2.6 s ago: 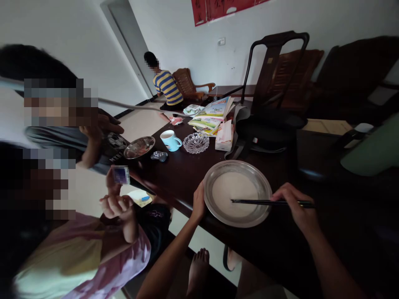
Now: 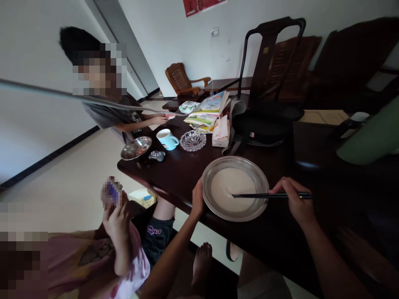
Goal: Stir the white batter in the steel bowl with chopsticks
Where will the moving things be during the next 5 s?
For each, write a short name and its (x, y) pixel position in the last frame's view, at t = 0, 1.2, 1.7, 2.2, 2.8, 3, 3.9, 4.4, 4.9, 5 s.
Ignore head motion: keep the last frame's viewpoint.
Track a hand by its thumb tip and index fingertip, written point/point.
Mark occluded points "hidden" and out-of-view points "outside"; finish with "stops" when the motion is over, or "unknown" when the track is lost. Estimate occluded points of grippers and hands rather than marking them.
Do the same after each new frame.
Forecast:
pair of black chopsticks: (272, 195) (265, 191) (276, 194) (263, 193) (262, 192) (276, 190) (254, 189) (264, 193) (259, 192) (270, 194)
right hand: (278, 181)/(271, 192) (275, 184)/(269, 192) (280, 181)/(272, 191) (274, 184)/(268, 192) (273, 182)/(268, 191) (278, 177)/(271, 188) (261, 182)/(256, 190) (268, 180)/(262, 191) (267, 185)/(263, 194) (272, 183)/(266, 194)

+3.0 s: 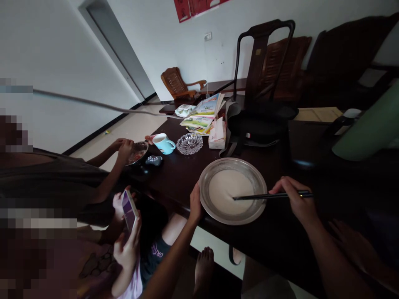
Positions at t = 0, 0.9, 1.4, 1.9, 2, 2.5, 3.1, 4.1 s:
pair of black chopsticks: (273, 196) (250, 196) (261, 200) (256, 199) (267, 200) (253, 204) (261, 201) (262, 200)
right hand: (275, 182)/(269, 193) (258, 189)/(254, 196) (264, 186)/(260, 198) (264, 192)/(260, 200) (268, 189)/(264, 200) (262, 193)/(259, 204) (265, 189)/(261, 201) (267, 188)/(263, 200)

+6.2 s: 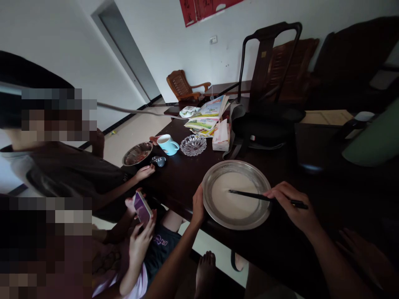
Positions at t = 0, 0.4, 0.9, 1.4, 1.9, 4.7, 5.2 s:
pair of black chopsticks: (268, 198) (275, 199) (268, 207) (274, 199) (268, 207) (267, 198) (270, 194)
left hand: (202, 185)/(209, 180) (202, 187)/(208, 181) (201, 188)/(208, 182) (200, 187)/(206, 181) (201, 187)/(208, 181) (144, 219)/(151, 205) unknown

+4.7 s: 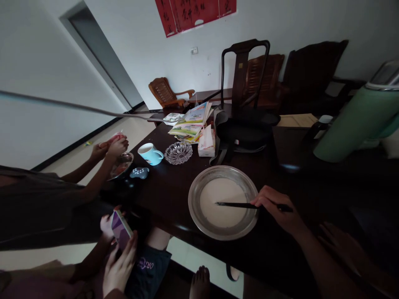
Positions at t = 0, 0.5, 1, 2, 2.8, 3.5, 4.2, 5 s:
pair of black chopsticks: (254, 206) (256, 201) (270, 200) (256, 199) (265, 203) (263, 206) (259, 209) (255, 204)
right hand: (262, 197)/(259, 207) (263, 195)/(259, 204) (272, 189)/(267, 202) (263, 191)/(259, 200) (269, 189)/(266, 203) (268, 190)/(265, 204) (264, 192)/(263, 207) (262, 193)/(259, 204)

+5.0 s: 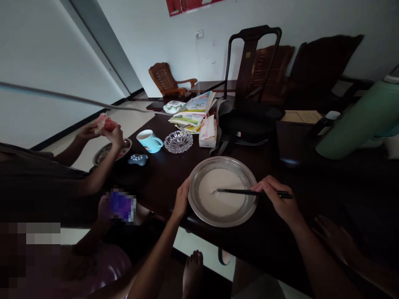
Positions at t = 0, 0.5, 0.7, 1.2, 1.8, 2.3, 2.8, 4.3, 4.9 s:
pair of black chopsticks: (254, 193) (261, 196) (256, 191) (261, 196) (267, 188) (266, 194) (249, 195) (249, 194) (267, 193)
right hand: (263, 182)/(259, 193) (265, 181)/(260, 195) (264, 183)/(260, 194) (266, 182)/(263, 196) (273, 177)/(268, 190) (272, 178)/(264, 191) (260, 185)/(255, 192) (261, 182)/(255, 189) (271, 176)/(263, 185)

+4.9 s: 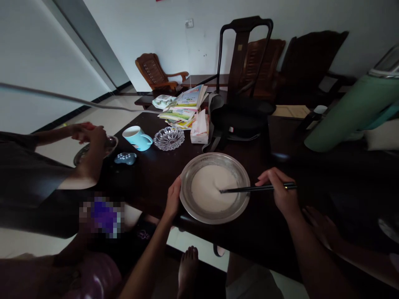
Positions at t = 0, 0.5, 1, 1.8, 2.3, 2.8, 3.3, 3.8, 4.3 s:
pair of black chopsticks: (258, 189) (241, 193) (248, 185) (250, 188) (241, 195) (247, 188) (250, 194) (244, 189) (248, 194)
right hand: (262, 172)/(254, 181) (250, 180)/(245, 189) (253, 178)/(247, 185) (253, 178)/(248, 187) (250, 182)/(245, 191) (251, 180)/(246, 188) (253, 180)/(248, 190) stops

